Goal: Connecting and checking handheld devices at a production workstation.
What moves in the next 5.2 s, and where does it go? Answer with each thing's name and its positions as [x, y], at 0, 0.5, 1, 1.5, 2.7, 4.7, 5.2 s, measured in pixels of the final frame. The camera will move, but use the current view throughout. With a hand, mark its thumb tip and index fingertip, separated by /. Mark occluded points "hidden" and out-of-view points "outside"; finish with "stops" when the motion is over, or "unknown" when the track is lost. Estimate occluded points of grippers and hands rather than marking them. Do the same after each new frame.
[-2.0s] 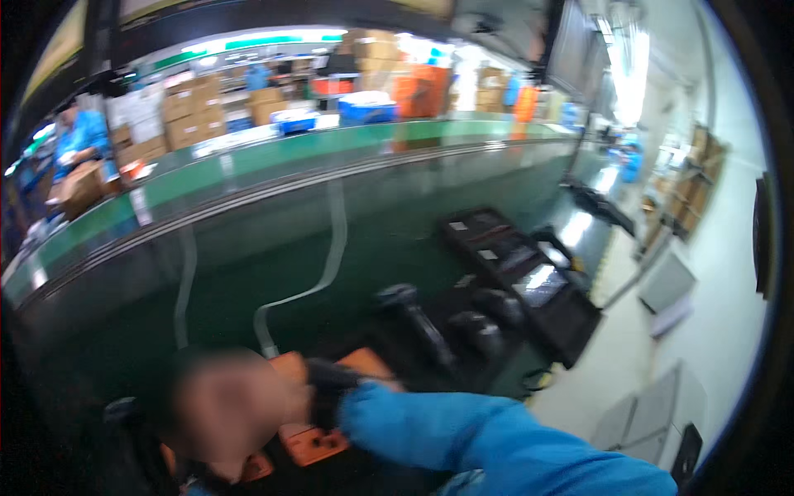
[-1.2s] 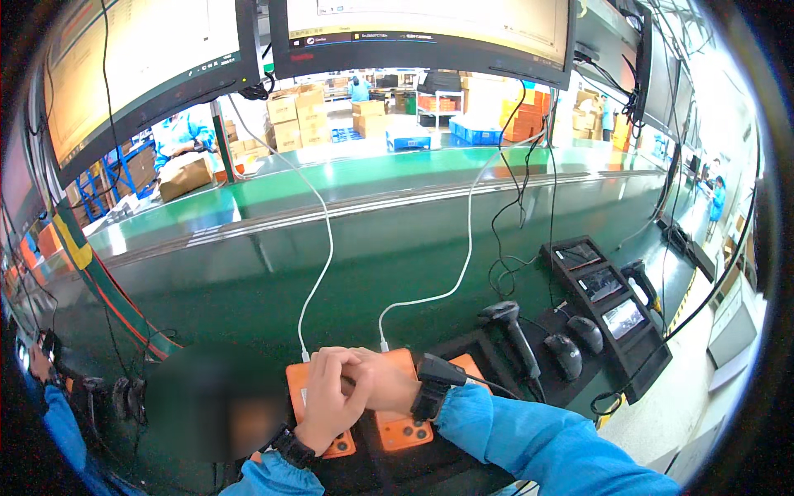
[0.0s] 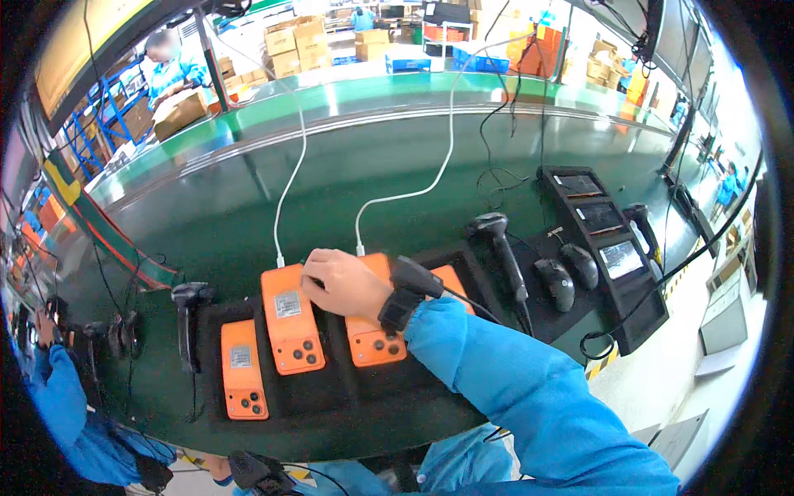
right hand: [307, 283]/[312, 284] [327, 258]/[327, 229] [323, 272]/[312, 244] [323, 278]/[312, 250] [320, 279]/[309, 251] stops

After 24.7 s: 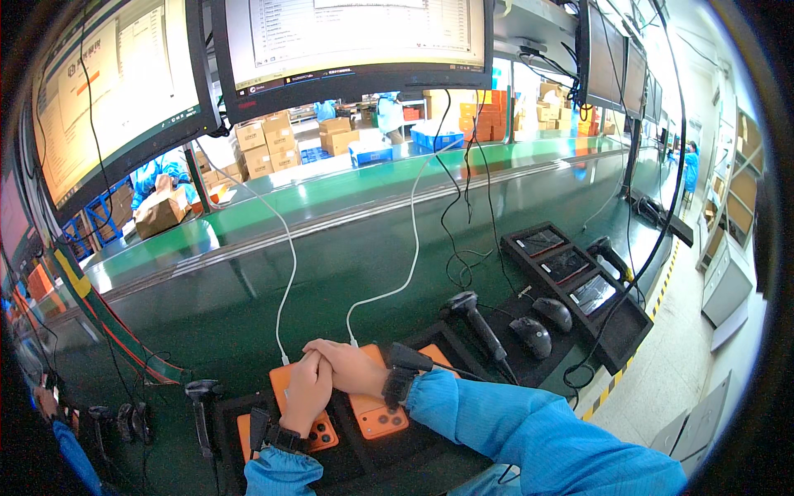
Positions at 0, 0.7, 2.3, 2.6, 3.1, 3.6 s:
right hand: [320, 367]/[308, 348] [318, 369]/[308, 347] [321, 362]/[317, 355] [313, 366]/[307, 358] [319, 354]/[311, 346] [303, 355]/[294, 338]

